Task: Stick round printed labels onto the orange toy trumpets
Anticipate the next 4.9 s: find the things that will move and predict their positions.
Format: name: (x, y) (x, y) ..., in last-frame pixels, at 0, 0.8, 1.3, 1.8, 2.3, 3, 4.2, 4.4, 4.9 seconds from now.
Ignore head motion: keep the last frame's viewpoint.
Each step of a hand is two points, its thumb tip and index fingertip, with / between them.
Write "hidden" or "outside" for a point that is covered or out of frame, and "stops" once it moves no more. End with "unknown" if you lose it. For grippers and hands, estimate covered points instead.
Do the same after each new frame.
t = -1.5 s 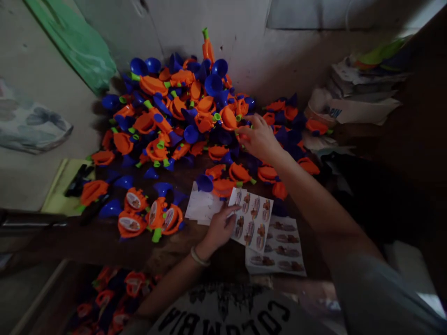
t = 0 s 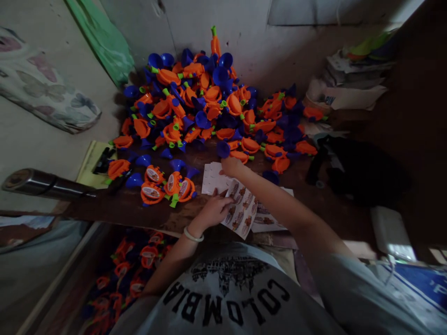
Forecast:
printed sticker sheet: (239, 207) (239, 190) (256, 186) (261, 190) (266, 189) (279, 184) (271, 192) stops
orange toy trumpet with blue bell: (237, 156) (237, 156) (237, 156) (237, 156) (237, 156) (237, 156) (263, 195) (257, 195) (251, 186)
oval printed label: hidden hidden hidden hidden (265, 227) (269, 195) (285, 153) (285, 151) (266, 183)
oval printed label: hidden hidden hidden hidden hidden (277, 190) (325, 145) (327, 141) (303, 154)
left hand: (228, 205)/(236, 206) (226, 197)/(232, 195) (242, 199)/(244, 187) (259, 193)/(261, 196) (248, 178)/(251, 182) (266, 183)/(265, 185) (246, 207)/(256, 178) (256, 195)/(258, 184) (259, 200)/(247, 175)
right hand: (218, 174)/(219, 166) (270, 182)/(266, 174) (265, 203)/(267, 191) (263, 197)/(263, 187) (268, 226)/(263, 233) (274, 209)/(266, 208) (280, 166)/(323, 148) (278, 167)/(324, 145) (266, 182)/(305, 158)

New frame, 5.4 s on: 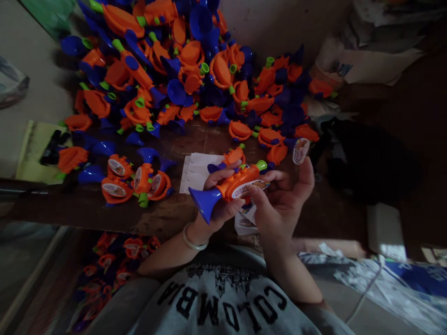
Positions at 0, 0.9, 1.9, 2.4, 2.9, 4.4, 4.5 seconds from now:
oval printed label: (249, 189) (241, 192) (240, 192) (244, 188) hidden hidden hidden
oval printed label: (301, 151) (307, 142) (279, 147) (280, 140) hidden (233, 191) (232, 191)
left hand: (243, 204)/(231, 176) (234, 198)/(225, 179) (237, 203)/(229, 184) (235, 195)/(228, 171) (239, 201)/(225, 168) (230, 202)/(221, 173) (229, 202)/(220, 174)
right hand: (247, 186)/(304, 156) (260, 179)/(314, 155) (249, 180)/(285, 155) (248, 184)/(297, 145) unknown

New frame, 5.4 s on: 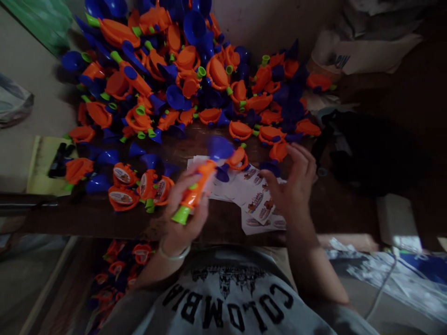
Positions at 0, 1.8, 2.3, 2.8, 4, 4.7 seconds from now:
printed sticker sheet: (251, 194) (228, 175) (219, 178) (256, 193) (256, 219) (256, 219)
orange toy trumpet with blue bell: (199, 184) (150, 183) stops
orange toy trumpet with blue bell: (236, 160) (236, 160) (236, 160) (236, 160) (248, 206) (239, 192)
oval printed label: hidden hidden (255, 165) (239, 249) (317, 139) (253, 196)
oval printed label: hidden hidden hidden (253, 270) (357, 144) (319, 146)
left hand: (209, 199)/(198, 177) (223, 193)/(215, 175) (215, 184)/(206, 166) (257, 189)/(256, 183) (256, 240)/(247, 185) (248, 215)/(236, 193)
right hand: (258, 173)/(282, 150) (245, 199)/(245, 202) (246, 199)/(253, 187) (253, 255)/(247, 260) (268, 178)/(341, 154) (255, 192)/(322, 166)

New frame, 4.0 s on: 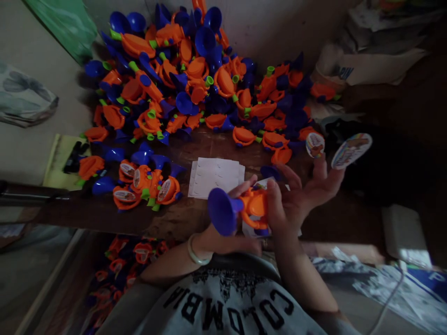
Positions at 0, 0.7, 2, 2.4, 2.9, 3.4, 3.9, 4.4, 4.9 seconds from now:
orange toy trumpet with blue bell: (248, 207) (240, 192) (235, 188) (236, 188) (237, 185) (233, 187) (238, 187) (238, 187) (235, 190)
oval printed label: (315, 145) (253, 197) (242, 194) (242, 194) (242, 191) hidden hidden hidden hidden
oval printed label: (351, 151) (315, 152) (298, 144) (298, 145) (299, 145) (267, 173) (242, 195) stops
left hand: (254, 239)/(248, 187) (248, 215)/(237, 194) (238, 204)/(232, 194) (237, 204)/(230, 194) (227, 184)/(238, 175) (241, 207)/(228, 171) (237, 211)/(230, 175) (235, 205)/(231, 178) (234, 208)/(228, 186)
right hand: (268, 181)/(336, 160) (255, 194)/(319, 170) (255, 184)/(299, 160) (257, 182)/(303, 159) (257, 187)/(298, 164) unknown

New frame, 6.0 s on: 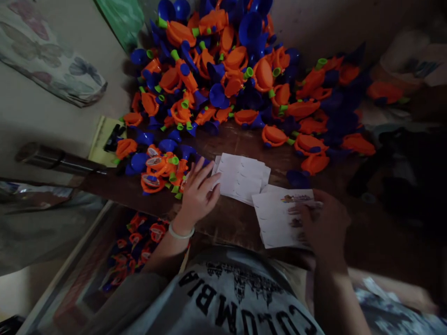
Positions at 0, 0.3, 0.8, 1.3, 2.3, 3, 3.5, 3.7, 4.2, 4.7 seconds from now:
printed sticker sheet: (285, 218) (289, 206) (280, 204) (278, 216) (293, 195) (285, 195) (254, 189) (251, 170) stops
orange toy trumpet with blue bell: (314, 165) (314, 165) (314, 165) (314, 165) (314, 165) (314, 165) (329, 159) (318, 174) (284, 182) (271, 189)
oval printed label: hidden hidden hidden hidden hidden (252, 218) (315, 161) (345, 134) (299, 156) (286, 159)
oval printed label: hidden hidden hidden hidden hidden (266, 219) (353, 119) outside (355, 139) (312, 142)
left hand: (218, 187)/(223, 176) (246, 210)/(246, 177) (251, 185)/(246, 160) (275, 193)/(280, 181) (269, 186)/(273, 176) (261, 170)/(260, 165) (264, 162)/(271, 154) (278, 179)/(294, 159) (295, 195)/(278, 186) (282, 211)/(269, 180)
right hand: (299, 201)/(310, 193) (316, 194)/(338, 189) (291, 193)/(299, 191) (278, 201)/(274, 198) (281, 214)/(296, 203) (284, 243)/(270, 243) (328, 166)/(360, 131) (331, 176)/outside (288, 205)/(356, 157) (276, 196)/(314, 159)

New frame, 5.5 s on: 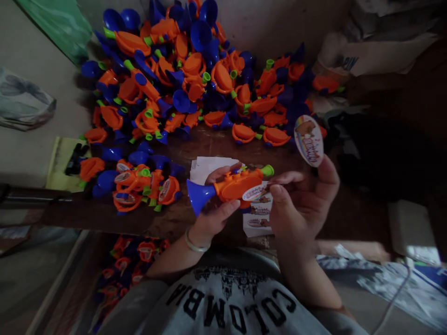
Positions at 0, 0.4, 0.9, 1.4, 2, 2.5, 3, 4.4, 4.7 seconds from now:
orange toy trumpet with blue bell: (234, 187) (234, 186) (235, 185) (234, 182) (234, 184) (237, 181) (241, 179) (238, 183) (235, 185)
oval printed label: (256, 192) (245, 193) (244, 191) (243, 188) (243, 189) (245, 186) hidden hidden hidden
oval printed label: (309, 140) (289, 145) (287, 145) (287, 144) (290, 140) (283, 138) (240, 185) (240, 194) (237, 194)
left hand: (241, 202)/(234, 175) (245, 205)/(227, 174) (245, 205)/(226, 172) (238, 196)/(227, 173) (242, 199)/(231, 176) (234, 187)/(233, 172) (241, 198)/(226, 167) (239, 204)/(228, 178) (236, 204)/(228, 179)
right hand: (272, 185)/(322, 153) (257, 188)/(300, 158) (254, 186)/(297, 159) (257, 183)/(297, 157) (255, 178)/(298, 154) (256, 177)/(292, 143) (248, 226)/(256, 194) (251, 185)/(254, 181) (241, 185)/(296, 151)

